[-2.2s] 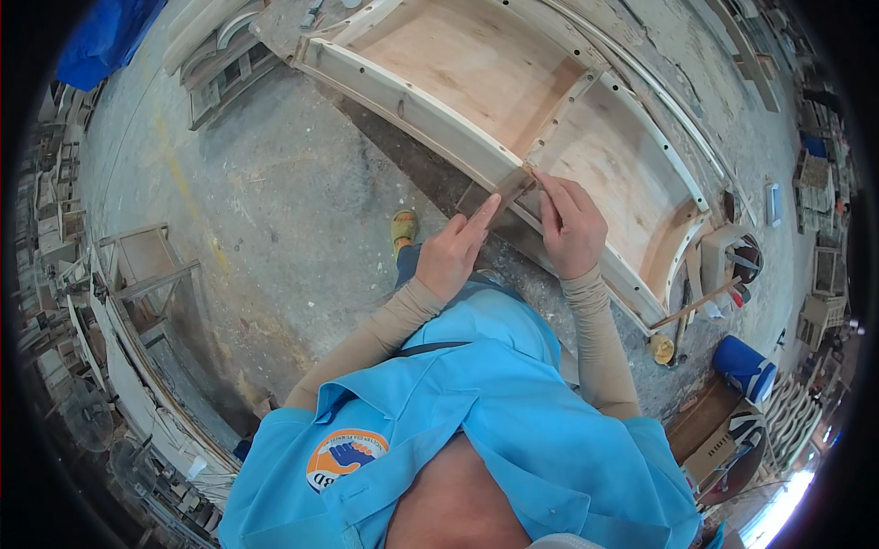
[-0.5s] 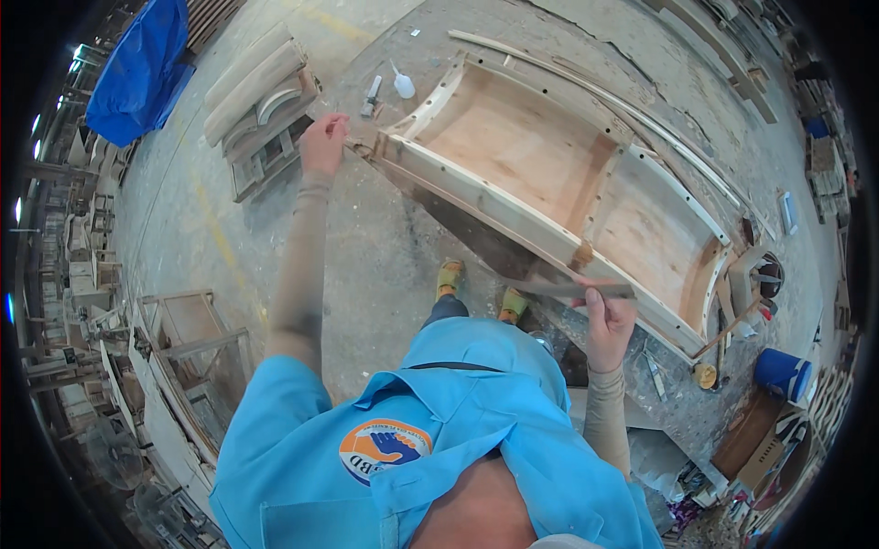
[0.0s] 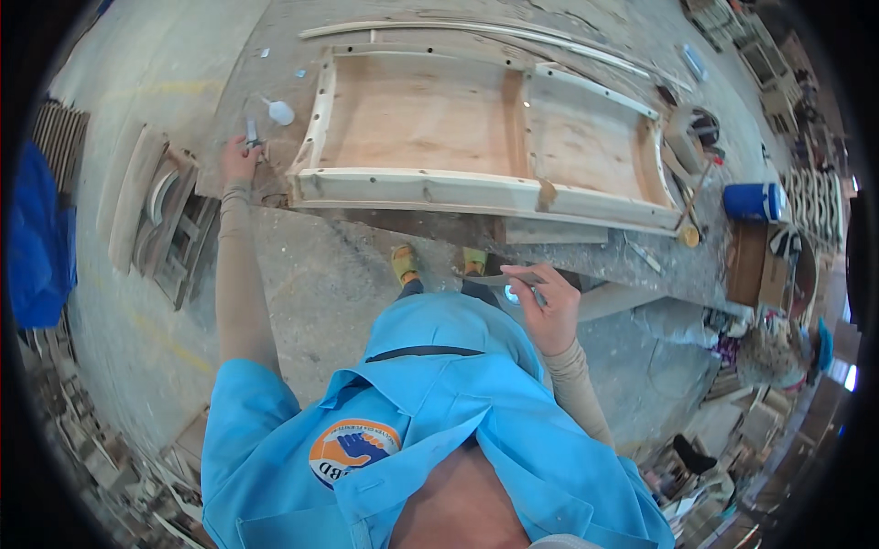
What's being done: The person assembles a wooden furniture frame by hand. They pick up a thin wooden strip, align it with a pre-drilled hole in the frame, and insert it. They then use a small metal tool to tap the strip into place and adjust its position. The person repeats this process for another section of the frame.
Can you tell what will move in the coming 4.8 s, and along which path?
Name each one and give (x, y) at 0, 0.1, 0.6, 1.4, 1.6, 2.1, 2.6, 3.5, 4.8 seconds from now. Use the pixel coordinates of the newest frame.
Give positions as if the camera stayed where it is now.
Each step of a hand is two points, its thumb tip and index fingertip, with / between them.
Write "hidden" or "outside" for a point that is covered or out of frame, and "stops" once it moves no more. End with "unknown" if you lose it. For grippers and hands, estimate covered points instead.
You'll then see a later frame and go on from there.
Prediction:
thin wooden strip: (503, 280) (494, 284) (493, 275) (616, 316) (623, 328) (639, 334) (615, 354) (620, 356) (627, 327)
metal knife with dark handle: (251, 135) (250, 132) (308, 265) (642, 322) (655, 333) (659, 342) (684, 349) (662, 333) (659, 364)
left hand: (256, 149)/(241, 137) (254, 146)/(243, 138) (310, 246)/(308, 222) (599, 321)/(600, 311) (608, 319)/(606, 315) (638, 338)/(647, 324) (656, 354)/(644, 357) (649, 348)/(652, 337) (646, 367)/(664, 351)
right hand: (517, 282)/(515, 281) (511, 288)/(512, 293) (532, 265)/(528, 259) (610, 304)/(610, 295) (621, 315)/(621, 307) (627, 338)/(629, 328) (622, 350)/(620, 338) (653, 358)/(659, 355) (653, 365)/(657, 369)

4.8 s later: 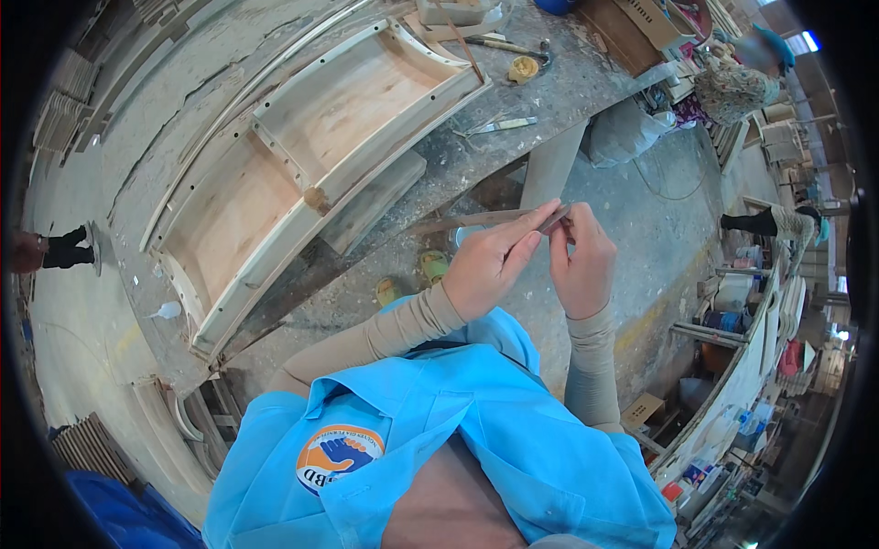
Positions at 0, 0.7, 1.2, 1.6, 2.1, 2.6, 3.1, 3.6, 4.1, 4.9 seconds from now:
thin wooden strip: (488, 218) (515, 225) (495, 227) (499, 226) (500, 235) (507, 226) (492, 216) (483, 217) (480, 216) (482, 244)
metal knife with dark handle: (547, 222) (510, 222) (490, 214) (496, 213) (507, 212) (509, 203) (492, 233) (487, 242) (489, 241) (462, 225)
left hand: (536, 238)/(549, 202) (503, 237)/(511, 209) (483, 230)/(490, 211) (490, 226)/(497, 212) (497, 223)/(503, 207) (500, 239)/(505, 216) (476, 249)/(481, 235) (481, 249)/(486, 236) (483, 247)/(489, 232) (459, 237)/(469, 226)
right hand: (558, 223)/(565, 223) (522, 228)/(526, 225) (501, 232)/(506, 222) (505, 231)/(512, 223) (514, 228)/(519, 224) (515, 234)/(513, 235) (490, 256)/(492, 253) (494, 254)/(497, 254) (492, 250)/(494, 255) (509, 237)/(506, 237)

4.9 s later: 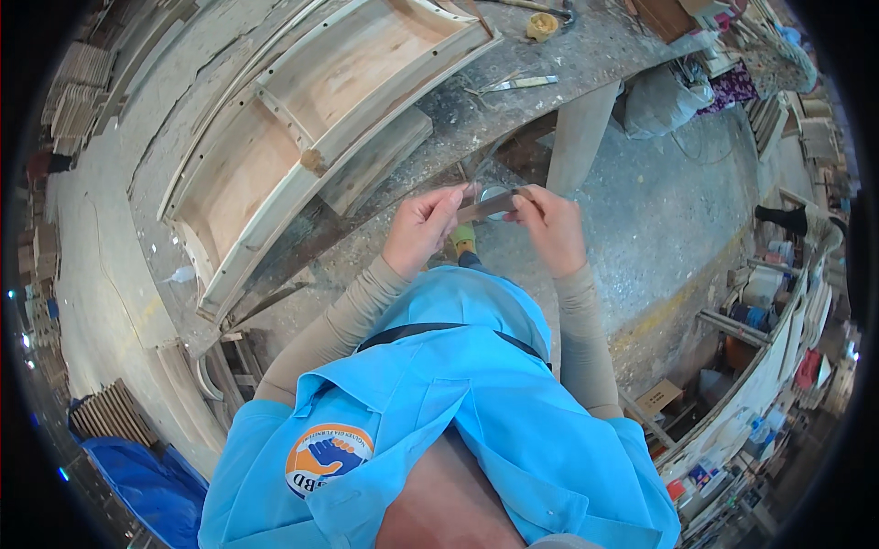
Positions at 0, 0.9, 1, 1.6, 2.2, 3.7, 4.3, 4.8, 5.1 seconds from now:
thin wooden strip: (488, 207) (527, 191) (527, 191) (478, 197) (477, 202) (434, 212) (411, 234) (488, 184) (423, 192)
metal knife with dark handle: (464, 185) (521, 184) (523, 182) (549, 208) (538, 205) (511, 169) (495, 167) (481, 147) (486, 158)
left hand: (459, 198)/(473, 188) (511, 196)/(522, 170) (512, 196)/(523, 171) (540, 219)/(545, 187) (532, 216)/(540, 189) (502, 179)/(511, 163) (489, 173)/(497, 155) (468, 162)/(477, 145) (483, 167)/(485, 142)
right hand: (517, 200)/(514, 201) (535, 189)/(533, 190) (537, 189)/(535, 190) (565, 207)/(558, 203) (554, 205)/(550, 197) (526, 174)/(522, 173) (510, 169)/(509, 172) (503, 160)/(501, 159) (509, 156)/(504, 153)

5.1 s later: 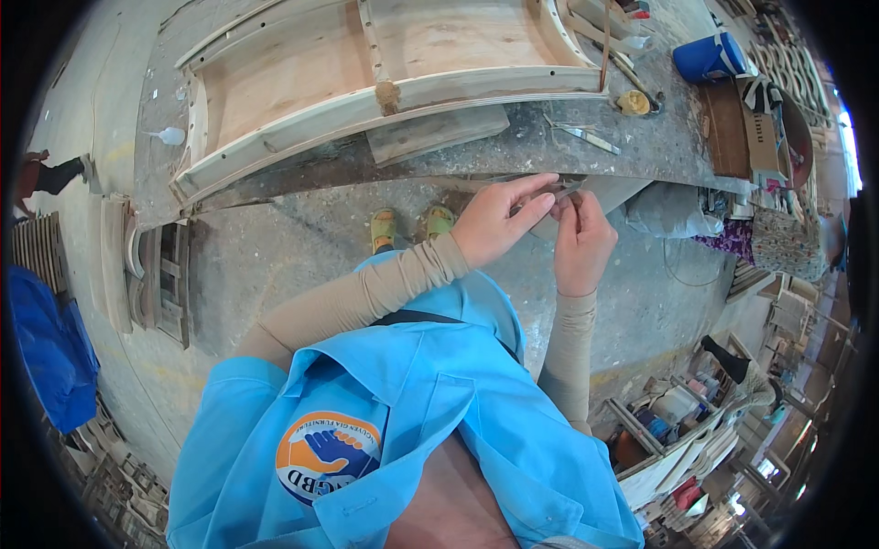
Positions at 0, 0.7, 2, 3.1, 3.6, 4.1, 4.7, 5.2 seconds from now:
thin wooden strip: (474, 187) (463, 204) (414, 208) (314, 224) (326, 208) (320, 228) (321, 260) (314, 245)
metal knife with dark handle: (552, 194) (559, 196) (492, 154) (346, 152) (373, 138) (350, 150) (339, 161) (331, 171)
left hand: (550, 201)/(556, 177) (550, 208)/(559, 188) (484, 172)/(489, 154) (339, 166)/(336, 137) (361, 151)/(365, 124) (347, 167)/(348, 143) (338, 180)/(336, 159) (330, 188)/(325, 168)
right hand: (569, 202)/(565, 196) (569, 207)/(565, 199) (502, 164)/(504, 163) (370, 143)/(360, 139) (383, 137)/(377, 134) (371, 149)/(370, 152) (351, 169)/(350, 168) (348, 170)/(350, 168)

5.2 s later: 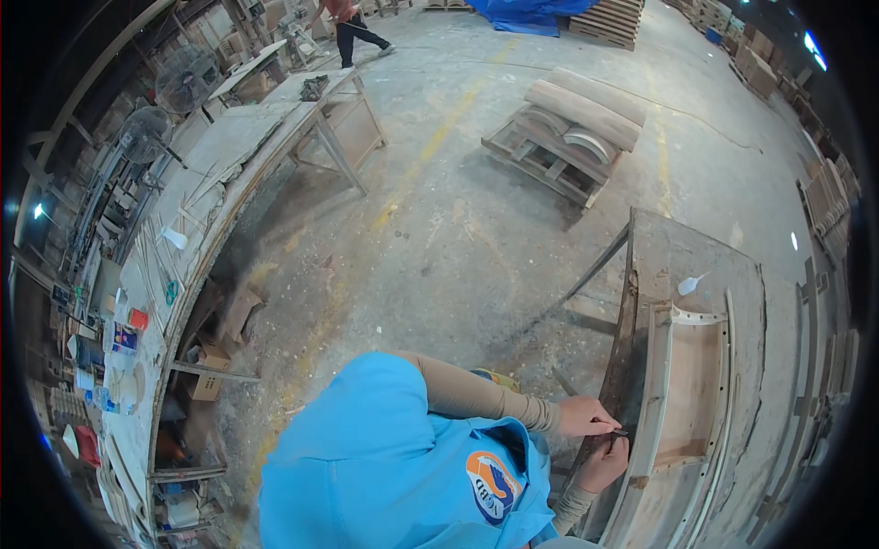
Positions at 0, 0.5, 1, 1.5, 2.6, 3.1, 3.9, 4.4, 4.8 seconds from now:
thin wooden strip: (567, 388) (570, 368) (583, 399) (572, 409) (578, 428) (584, 417) (588, 429) (606, 469) (606, 490)
metal knife with dark handle: (617, 432) (620, 426) (614, 355) (596, 374) (621, 395) (631, 387) (620, 371) (645, 400) (662, 414)
left hand: (608, 430)/(619, 426) (609, 426)/(620, 421) (603, 363)/(610, 357) (593, 381)/(601, 375) (619, 418)/(618, 411) (633, 412)/(632, 404) (622, 399)/(627, 390) (637, 438)/(657, 422) (649, 454)/(666, 442)
right hand: (608, 439)/(608, 440) (608, 433)/(609, 435) (602, 419)/(601, 417) (603, 425)/(602, 426) (617, 421)/(618, 415) (617, 411)/(610, 402) (609, 412)/(602, 401) (638, 445)/(624, 437) (639, 466)/(623, 460)

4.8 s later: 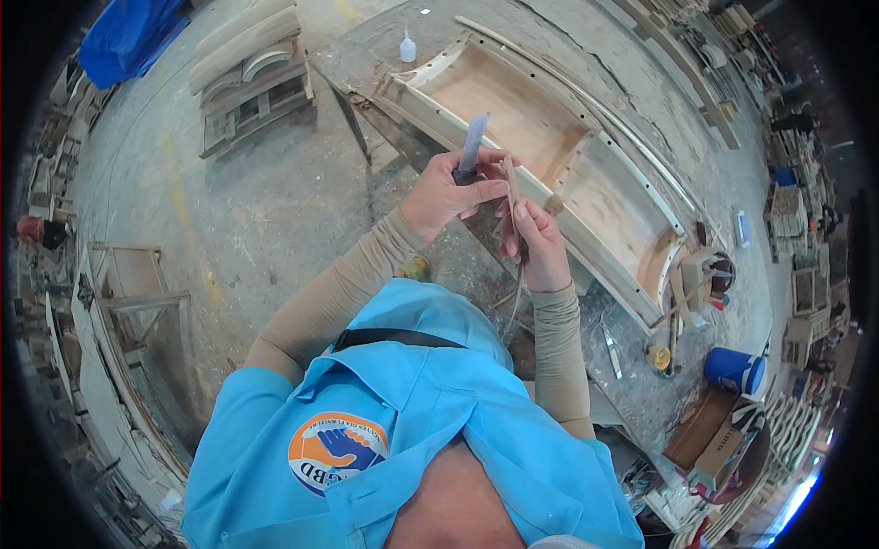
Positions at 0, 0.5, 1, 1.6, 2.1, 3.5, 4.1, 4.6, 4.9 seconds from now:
thin wooden strip: (519, 254) (535, 257) (521, 231) (504, 227) (498, 253) (512, 228) (468, 207) (502, 226) (523, 227)
metal knife with dark handle: (470, 148) (485, 159) (485, 164) (472, 165) (484, 181) (503, 222) (459, 194) (503, 217) (514, 224)
left hand: (505, 188)/(513, 160) (516, 198)/(517, 182) (510, 200)/(506, 188) (493, 201)/(491, 191) (499, 211)/(501, 203) (516, 228)/(517, 229) (474, 200)/(473, 203) (516, 230)/(511, 223) (528, 232)/(520, 224)
right hand: (519, 204)/(499, 216) (534, 226)/(516, 233) (518, 232)/(512, 235) (499, 240)/(500, 241) (502, 247)/(497, 245) (556, 217)/(545, 206) (544, 172)/(539, 168) (548, 198)/(545, 185) (552, 208)/(550, 195)

